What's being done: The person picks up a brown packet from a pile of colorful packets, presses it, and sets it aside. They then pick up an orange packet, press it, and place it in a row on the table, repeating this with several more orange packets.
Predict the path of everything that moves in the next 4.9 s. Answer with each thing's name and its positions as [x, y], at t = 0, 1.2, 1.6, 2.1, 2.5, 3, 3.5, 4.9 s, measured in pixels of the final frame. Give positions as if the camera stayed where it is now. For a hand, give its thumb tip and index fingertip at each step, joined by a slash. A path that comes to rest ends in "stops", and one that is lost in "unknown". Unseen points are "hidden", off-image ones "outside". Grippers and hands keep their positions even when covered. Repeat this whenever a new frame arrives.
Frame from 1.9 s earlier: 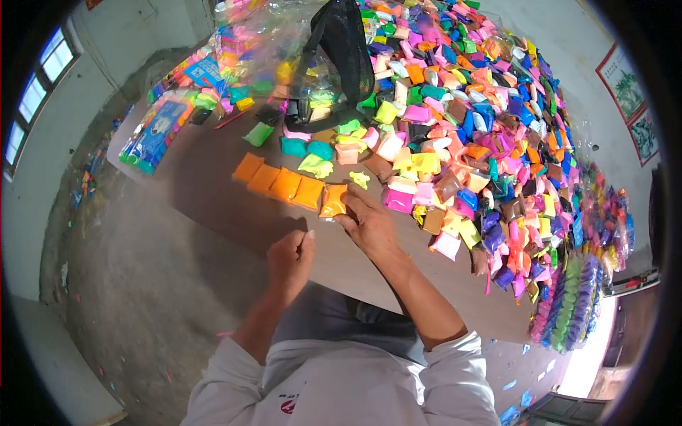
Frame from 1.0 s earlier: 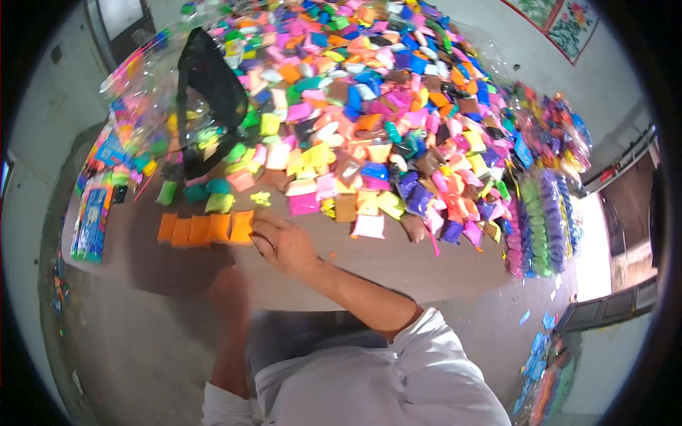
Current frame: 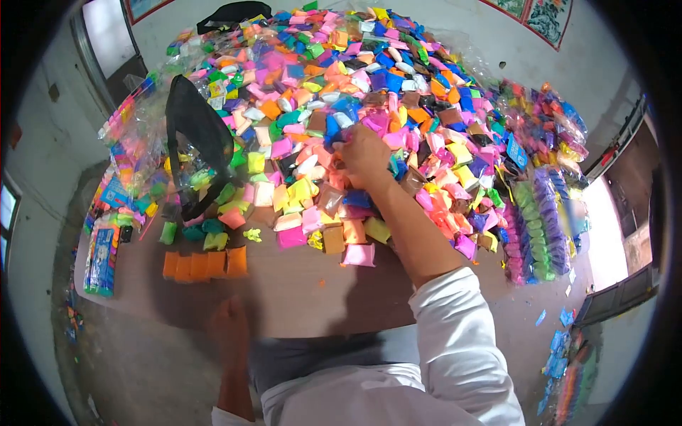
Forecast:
orange packet: hidden [327, 290] [331, 292] [323, 290] [262, 263] [231, 264] hidden [257, 268]
left hand: [234, 301]/[235, 312] [322, 292]/[323, 296] [327, 298]/[324, 300] [313, 297]/[311, 299] [225, 295]/[227, 307] [239, 300]/[236, 311] stops
right hand: [340, 142]/[349, 130] [330, 294]/[330, 288] [331, 291]/[327, 284] [317, 295]/[315, 279] [262, 264]/[262, 247] [237, 279]/[226, 256] [222, 277]/[213, 254] [242, 186]/[249, 176]

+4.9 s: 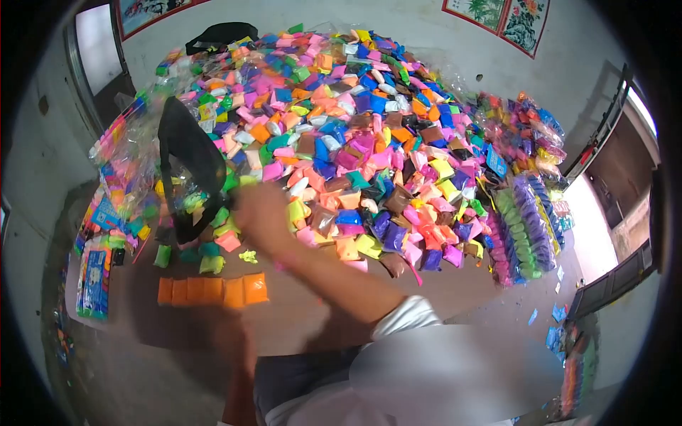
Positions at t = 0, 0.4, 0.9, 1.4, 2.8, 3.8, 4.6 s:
orange packet: hidden hidden hidden [386, 212] [328, 322] [279, 289] [273, 288]
left hand: [239, 321]/[239, 328] [243, 321]/[240, 330] [261, 316]/[260, 330] [316, 310]/[318, 314] [319, 322]/[324, 326] [234, 321]/[236, 322] [251, 326]/[250, 327]
right hand: [240, 209]/[247, 199] [375, 134]/[390, 141] [375, 146]/[382, 141] [397, 214]/[394, 204] [330, 321]/[327, 316] [289, 303]/[286, 275] [283, 299]/[280, 287]

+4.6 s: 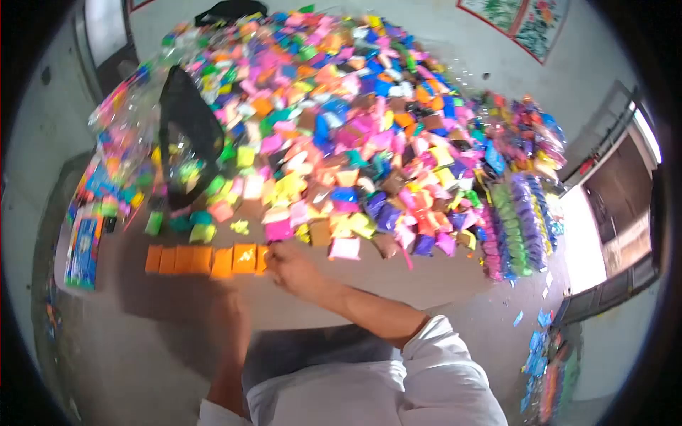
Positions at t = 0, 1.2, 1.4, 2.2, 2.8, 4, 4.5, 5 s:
orange packet: hidden [411, 116] [380, 195] [325, 285] [330, 288] [334, 298] [334, 294] [330, 293]
left hand: [238, 298]/[236, 299] [253, 293]/[252, 308] [294, 282]/[290, 290] [319, 290]/[320, 296] [315, 290]/[323, 298] [316, 292]/[320, 298] [312, 291]/[318, 300] [310, 291]/[315, 302]
right hand: [272, 271]/[270, 260] [417, 119]/[413, 121] [394, 189]/[382, 189] [333, 281]/[325, 281] [339, 280]/[330, 286] [350, 285]/[333, 293] [332, 295]/[326, 294] [343, 302]/[336, 298]

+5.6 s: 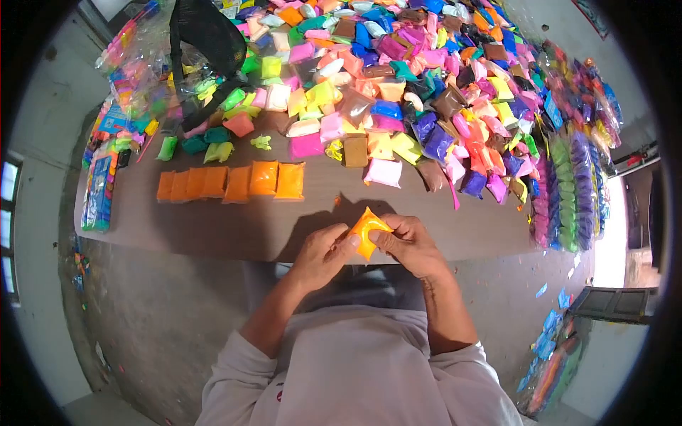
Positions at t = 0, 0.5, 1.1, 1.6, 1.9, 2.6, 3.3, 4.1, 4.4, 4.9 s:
orange packet: [179, 186] [179, 186] [179, 186] [179, 186] [179, 186] [179, 186] [169, 198] [173, 192] stops
orange packet: [263, 178] [263, 178] [263, 178] [263, 178] [263, 178] [229, 178] [231, 180] [231, 180] [255, 180] [257, 190]
orange packet: [369, 232] [310, 239] [316, 234] [307, 187] [300, 189] [285, 197] [269, 207] [269, 207] [269, 207] [298, 194]
left hand: [355, 238]/[343, 243] [302, 246]/[309, 250] [306, 241]/[314, 246] [261, 230]/[262, 243] [219, 220]/[223, 237] [237, 221]/[233, 234] [243, 227]/[237, 226] [239, 222]/[235, 233] stops
right hand: [373, 231]/[365, 234] [343, 231]/[342, 205] [351, 239]/[356, 212] [326, 189]/[328, 171] [318, 183]/[321, 165] [226, 193]/[220, 170] [166, 198]/[166, 184] [223, 174]/[217, 165] [259, 176]/[250, 163] [309, 171]/[305, 154]

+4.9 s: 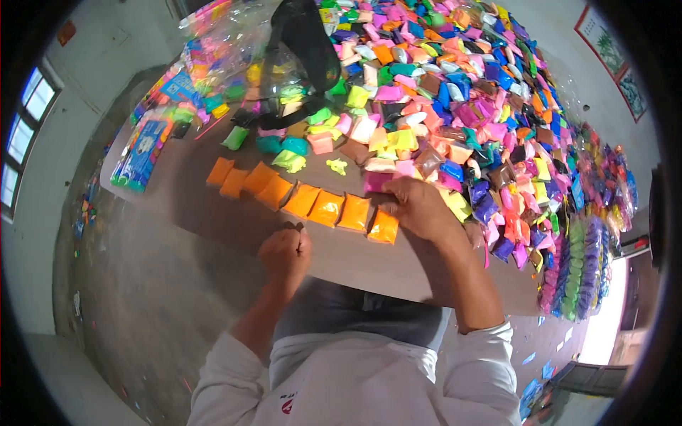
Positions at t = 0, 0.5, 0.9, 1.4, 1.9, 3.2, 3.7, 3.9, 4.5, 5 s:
left hand: [302, 233]/[296, 246] [300, 231]/[293, 245] [303, 231]/[295, 247] [307, 231]/[298, 243] [307, 231]/[300, 244] [391, 262]/[383, 265] [396, 264]/[390, 266] stops
right hand: [385, 207]/[385, 191] [375, 230]/[374, 207] [375, 221]/[375, 203] [439, 138]/[444, 136] [401, 87]/[401, 84] [411, 253]/[398, 253] [413, 266]/[404, 267] [417, 268]/[405, 267] [408, 272]/[399, 268] [414, 270]/[401, 272]

